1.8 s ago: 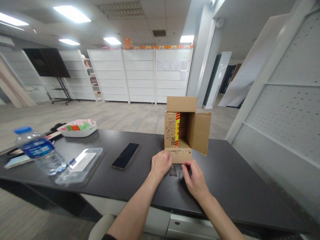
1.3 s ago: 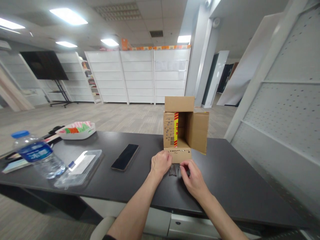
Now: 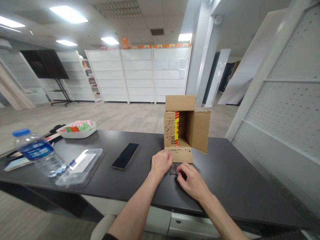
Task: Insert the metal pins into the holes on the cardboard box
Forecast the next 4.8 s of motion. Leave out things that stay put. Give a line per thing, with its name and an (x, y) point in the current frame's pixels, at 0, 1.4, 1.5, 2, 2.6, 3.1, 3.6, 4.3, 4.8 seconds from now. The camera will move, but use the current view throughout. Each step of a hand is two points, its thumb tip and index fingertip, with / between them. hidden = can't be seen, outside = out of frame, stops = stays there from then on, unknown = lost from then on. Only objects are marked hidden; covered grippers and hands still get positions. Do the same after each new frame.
right hand: (181, 174)/(178, 175) (181, 176)/(178, 176) (182, 176)/(178, 176) (181, 176)/(178, 175) (180, 175)/(178, 176) (180, 174)/(178, 175) (181, 167)/(180, 169) (182, 153)/(182, 150) (182, 151)/(182, 150)

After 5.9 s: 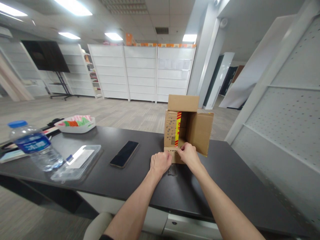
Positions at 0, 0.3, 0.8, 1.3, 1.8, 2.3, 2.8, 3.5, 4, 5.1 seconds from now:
thin dark metal pin: (178, 150) (178, 149) (179, 149) (183, 168) (179, 171) stops
right hand: (179, 149)/(180, 152) (179, 149)/(180, 150) (182, 148)/(182, 149) (183, 168)/(185, 171) (181, 174)/(182, 177) (181, 177)/(180, 179) (181, 177)/(179, 179) (181, 178)/(179, 179) (181, 177)/(179, 178) (182, 165)/(180, 166)

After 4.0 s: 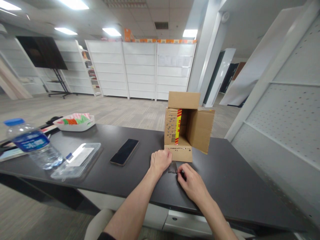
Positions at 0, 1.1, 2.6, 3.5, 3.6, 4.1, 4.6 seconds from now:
right hand: (181, 174)/(179, 175) (182, 162)/(181, 164) (185, 149)/(184, 150) stops

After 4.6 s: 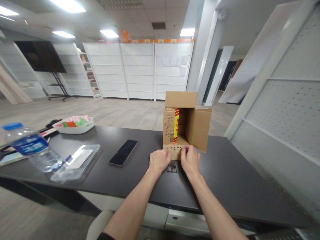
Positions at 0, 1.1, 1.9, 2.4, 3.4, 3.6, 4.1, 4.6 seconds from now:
thin dark metal pin: (183, 148) (183, 148) (185, 147) (183, 148) (179, 165) (178, 166) stops
right hand: (185, 148)/(184, 150) (184, 149)/(183, 148) (186, 148)/(186, 145) (184, 149)/(184, 148) (182, 163)/(182, 165) (182, 165)/(182, 167) (180, 170)/(180, 171) (179, 172)/(178, 173)

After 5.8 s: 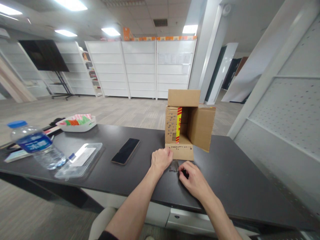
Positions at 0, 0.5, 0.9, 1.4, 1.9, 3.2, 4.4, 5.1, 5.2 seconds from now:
right hand: (183, 173)/(180, 173) (183, 172)/(179, 173) (183, 172)/(179, 173) (182, 172)/(180, 173) (177, 180)/(171, 176) (177, 179)/(171, 176) (173, 170)/(173, 163) stops

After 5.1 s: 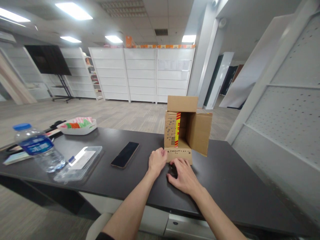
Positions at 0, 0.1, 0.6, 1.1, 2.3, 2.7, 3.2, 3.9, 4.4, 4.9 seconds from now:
right hand: (170, 174)/(170, 166) (171, 174)/(170, 167) (170, 173)/(170, 168) (170, 169)/(170, 169) (177, 151)/(173, 150) (176, 151)/(173, 150) (173, 152)/(172, 152) (172, 154)/(172, 154) (174, 158)/(173, 159) (175, 168)/(174, 165)

